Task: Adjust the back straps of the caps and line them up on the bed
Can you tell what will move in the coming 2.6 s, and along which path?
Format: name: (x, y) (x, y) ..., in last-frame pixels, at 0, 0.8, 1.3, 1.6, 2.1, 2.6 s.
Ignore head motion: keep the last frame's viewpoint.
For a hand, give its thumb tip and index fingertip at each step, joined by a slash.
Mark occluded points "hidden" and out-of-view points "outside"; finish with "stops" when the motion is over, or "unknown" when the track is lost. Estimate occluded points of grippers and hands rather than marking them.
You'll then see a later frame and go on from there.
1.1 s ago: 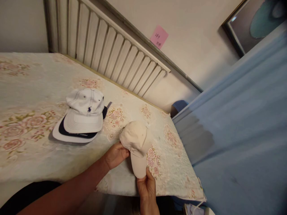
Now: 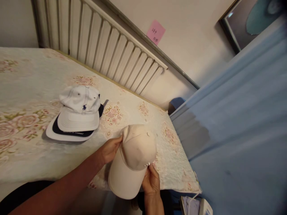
beige baseball cap: (134, 158) (132, 164) (132, 165) (132, 165) (134, 160) (131, 155)
left hand: (126, 137)/(133, 138) (125, 138)/(128, 134) (122, 136)/(125, 133) (123, 136)/(128, 134) (122, 135)/(128, 135) (121, 136)/(124, 134)
right hand: (149, 162)/(147, 158) (151, 161)/(147, 157) (152, 159)/(150, 155) (152, 159)/(150, 155) (153, 154)/(151, 151) (144, 149)/(143, 147)

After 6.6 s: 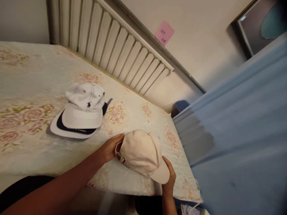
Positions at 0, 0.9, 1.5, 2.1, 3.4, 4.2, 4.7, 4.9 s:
beige baseball cap: (143, 155) (132, 140) (136, 143) stops
left hand: (127, 137)/(127, 138) (126, 142)/(129, 140) (124, 134)/(126, 131) (123, 134)/(127, 130) (124, 135)/(127, 132) (123, 135)/(127, 131) (122, 134)/(127, 131) (121, 131)/(127, 129)
right hand: (163, 166)/(164, 158) (137, 150)/(135, 148) (144, 153)/(144, 148) (153, 154)/(148, 147) (147, 157)/(144, 154) (141, 147)/(144, 142) unknown

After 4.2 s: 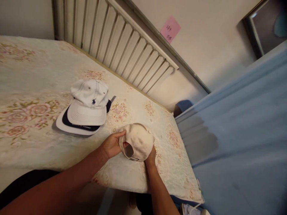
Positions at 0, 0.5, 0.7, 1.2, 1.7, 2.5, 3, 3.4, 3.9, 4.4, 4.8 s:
beige baseball cap: (138, 142) (139, 140) (140, 140) (148, 140) (135, 139) (133, 143) (141, 144) (141, 139) (137, 140) (136, 152) (135, 160)
left hand: (127, 133)/(130, 129) (126, 132)/(131, 129) (124, 128)/(131, 127) (134, 143)/(137, 141) (122, 131)/(122, 129) (120, 131)/(121, 128) (120, 127)/(127, 128) (131, 137)/(134, 131) (124, 131)/(127, 129) (131, 136)/(134, 134) (131, 137)/(135, 138)

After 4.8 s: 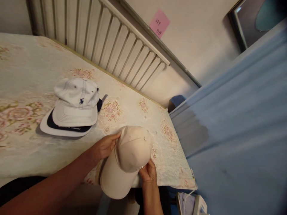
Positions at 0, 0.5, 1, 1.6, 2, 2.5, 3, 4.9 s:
beige baseball cap: (129, 158) (126, 159) (129, 146) (154, 134) (166, 126) (162, 126) hidden (158, 131)
left hand: (124, 135)/(128, 136) (123, 134)/(125, 132) (117, 131)/(121, 128) (120, 137)/(121, 137) (119, 139)/(120, 139) (120, 140)/(121, 139) (121, 141)/(121, 140) (116, 135)/(115, 135)
right hand: (145, 156)/(145, 152) (141, 155)/(140, 152) (137, 174)/(136, 168) (159, 155)/(159, 152) (169, 142)/(170, 139) (166, 137)/(166, 134) unknown

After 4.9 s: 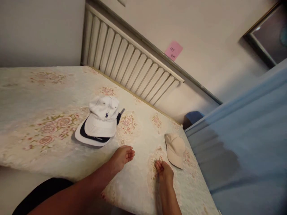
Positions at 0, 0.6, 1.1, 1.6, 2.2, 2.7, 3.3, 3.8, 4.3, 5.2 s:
white cap with navy pony logo: (103, 116) (103, 116) (116, 101) (137, 144) (139, 171) (140, 179) (142, 186) (146, 181) (147, 183) (150, 172)
right hand: (162, 161)/(164, 161) (116, 133)/(116, 131) (126, 111)/(128, 107) (143, 161)/(144, 156) (151, 176)/(151, 167) (158, 177)/(155, 168) (159, 177)/(160, 166) (174, 174)/(169, 168) (175, 177)/(167, 169) (174, 153)/(170, 144)

